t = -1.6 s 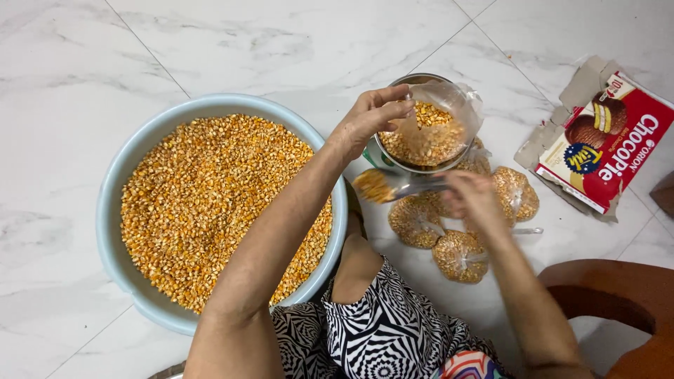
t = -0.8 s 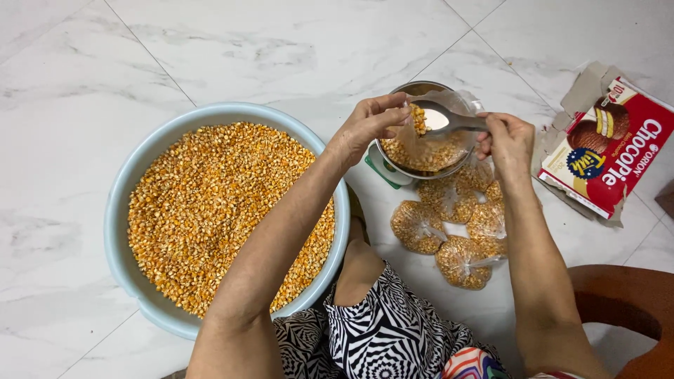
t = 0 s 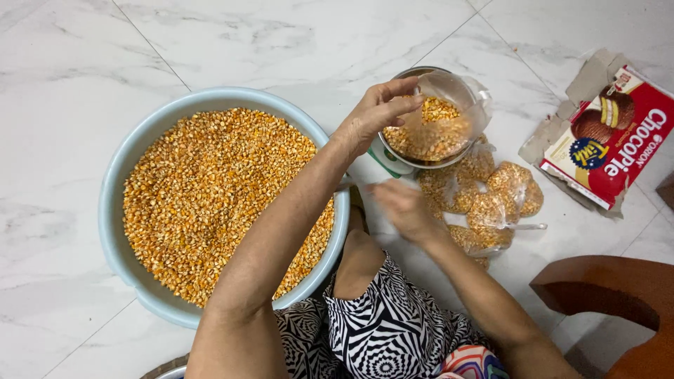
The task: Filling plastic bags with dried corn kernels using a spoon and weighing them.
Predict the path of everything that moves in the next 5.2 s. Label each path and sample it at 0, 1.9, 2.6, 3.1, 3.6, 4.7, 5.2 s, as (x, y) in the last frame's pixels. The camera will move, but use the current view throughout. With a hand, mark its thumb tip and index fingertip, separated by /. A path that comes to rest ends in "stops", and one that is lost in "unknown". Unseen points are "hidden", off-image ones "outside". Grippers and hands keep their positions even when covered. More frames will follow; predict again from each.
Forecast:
metal spoon: (347, 186) (320, 214) (320, 214) (320, 214) (320, 214) hidden hidden
clear plastic bag of corn: (434, 122) (411, 127) (424, 134) (433, 106) (309, 163) (233, 250) (245, 251)
right hand: (378, 196)/(373, 191) (461, 133)/(474, 119) (452, 109)/(452, 109) (493, 74)/(489, 73) (366, 118)/(363, 121) (243, 249)/(231, 240) (245, 233)/(231, 228)

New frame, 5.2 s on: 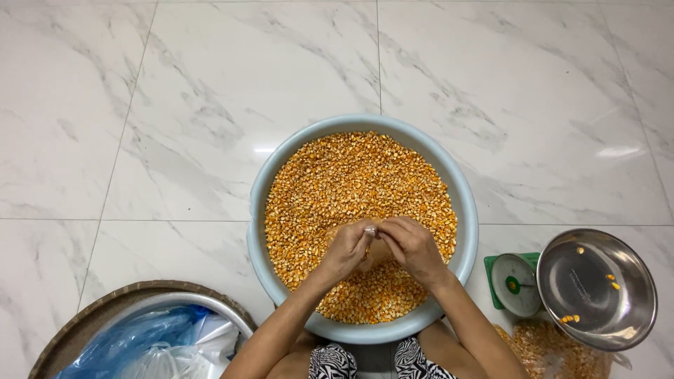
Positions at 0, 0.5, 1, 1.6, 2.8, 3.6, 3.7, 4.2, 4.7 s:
left hand: (374, 225)/(382, 231) (375, 232)/(376, 240) (367, 235)/(370, 234) (377, 246)/(376, 240) (369, 249)/(366, 256) (368, 249)/(369, 250) (370, 250)/(371, 248) (364, 245)/(361, 248) (362, 246)/(363, 249)
right hand: (381, 234)/(375, 223) (381, 236)/(381, 228) (380, 245)/(379, 245) (375, 236)/(363, 223) (380, 217)/(379, 226) (353, 250)/(355, 236) (354, 256)/(355, 228) (372, 250)/(374, 245) (366, 243)/(361, 237)

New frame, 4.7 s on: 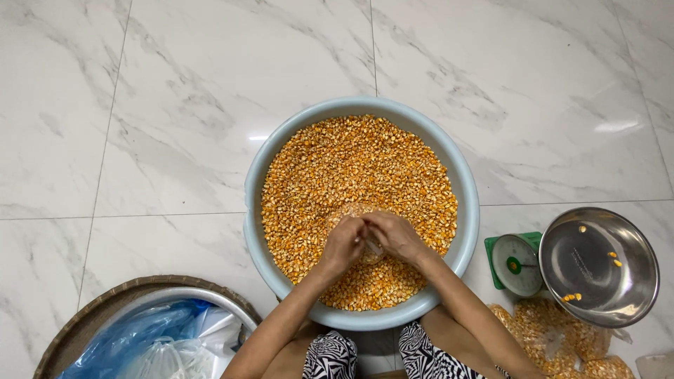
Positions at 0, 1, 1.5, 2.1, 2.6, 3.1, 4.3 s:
clear plastic bag of corn: (359, 230) (364, 230) (358, 223) (348, 218) (447, 210) (576, 366) (552, 311)
left hand: (364, 233)/(364, 235) (364, 227)/(358, 226) (362, 242)/(362, 243) (356, 226)/(354, 228) (469, 252)/(459, 247) (607, 372)/(602, 358) (578, 318)/(577, 314)
right hand: (367, 230)/(362, 223) (371, 228)/(369, 229) (372, 220)/(374, 215) (354, 229)/(352, 221) (433, 242)/(448, 228) (566, 345)/(574, 341) (545, 304)/(546, 299)

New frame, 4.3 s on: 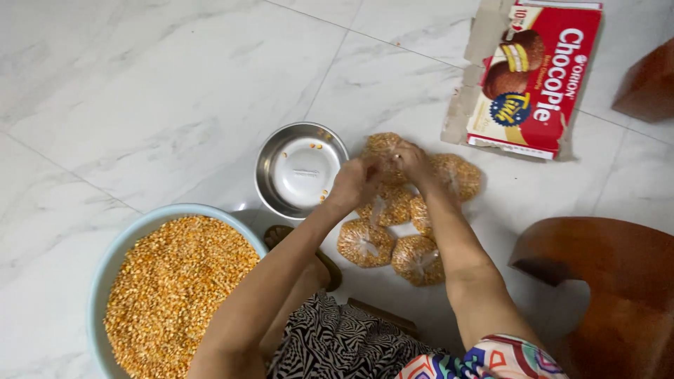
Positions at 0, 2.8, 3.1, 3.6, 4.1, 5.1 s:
clear plastic bag: hidden hidden outside outside (129, 332) (161, 353)
left hand: (379, 173)/(378, 169) outside outside outside outside (134, 354)/(126, 350)

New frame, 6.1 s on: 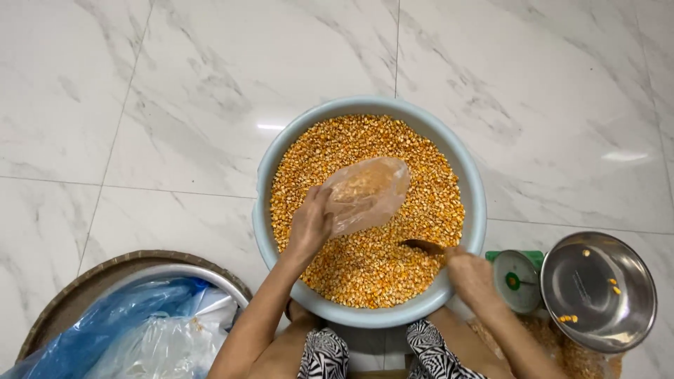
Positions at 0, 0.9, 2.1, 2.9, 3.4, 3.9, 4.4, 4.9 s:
metal spoon: (430, 247) hidden (379, 183) (385, 201) (370, 179) (379, 181) (388, 183) (341, 256)
clear plastic bag: (364, 195) (356, 191) (361, 214) (313, 213) (325, 226) (323, 236) (356, 211) (382, 171)
left hand: (327, 211)/(331, 191) (315, 210)/(321, 186) (323, 213)/(326, 201) (295, 211)/(278, 190) (301, 239)/(302, 203) (301, 250)/(311, 202) (336, 226)/(345, 178) (364, 196)/(375, 135)
right hand: (455, 258)/(454, 253) (391, 206)/(386, 204) (423, 207)/(410, 190) (410, 220)/(397, 212) (393, 200)/(386, 200) (331, 231)/(329, 239) (386, 203)/(386, 206) (367, 259)/(364, 267)

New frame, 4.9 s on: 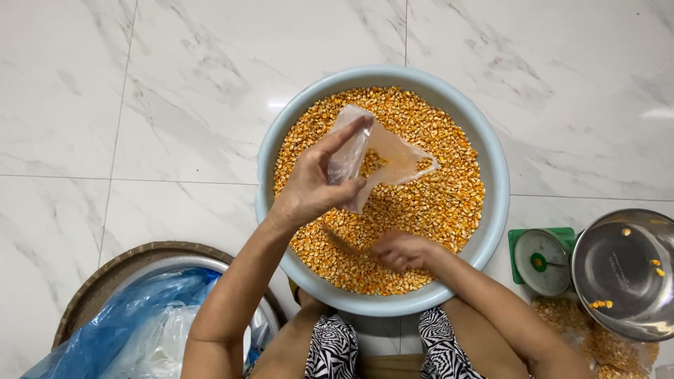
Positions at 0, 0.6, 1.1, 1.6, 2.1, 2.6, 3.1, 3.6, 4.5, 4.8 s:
metal spoon: (348, 246) (411, 168) (409, 182) (454, 149) (423, 158) (364, 177) (386, 182) (440, 140) (354, 184) (359, 168)
clear plastic bag: (374, 160) (385, 174) (349, 188) (347, 188) (353, 185) (348, 185) (351, 187) (352, 186) (340, 188) (344, 187)
left hand: (356, 188)/(363, 120) (363, 200)/(370, 131) (330, 208)/(326, 168) (317, 203)/(310, 166) (320, 201)/(327, 172) (319, 196)/(322, 169) (315, 201)/(314, 170) (321, 203)/(315, 169) (317, 202)/(315, 168) (312, 202)/(306, 166)
right hand: (377, 247)/(374, 255) (419, 185)/(414, 193) (448, 174)/(438, 169) (476, 157)/(468, 152) (459, 161)/(447, 158) (395, 167)/(385, 167) (409, 186)/(403, 179) (464, 161)/(458, 152) (378, 177)/(368, 175) (389, 179)/(379, 173)

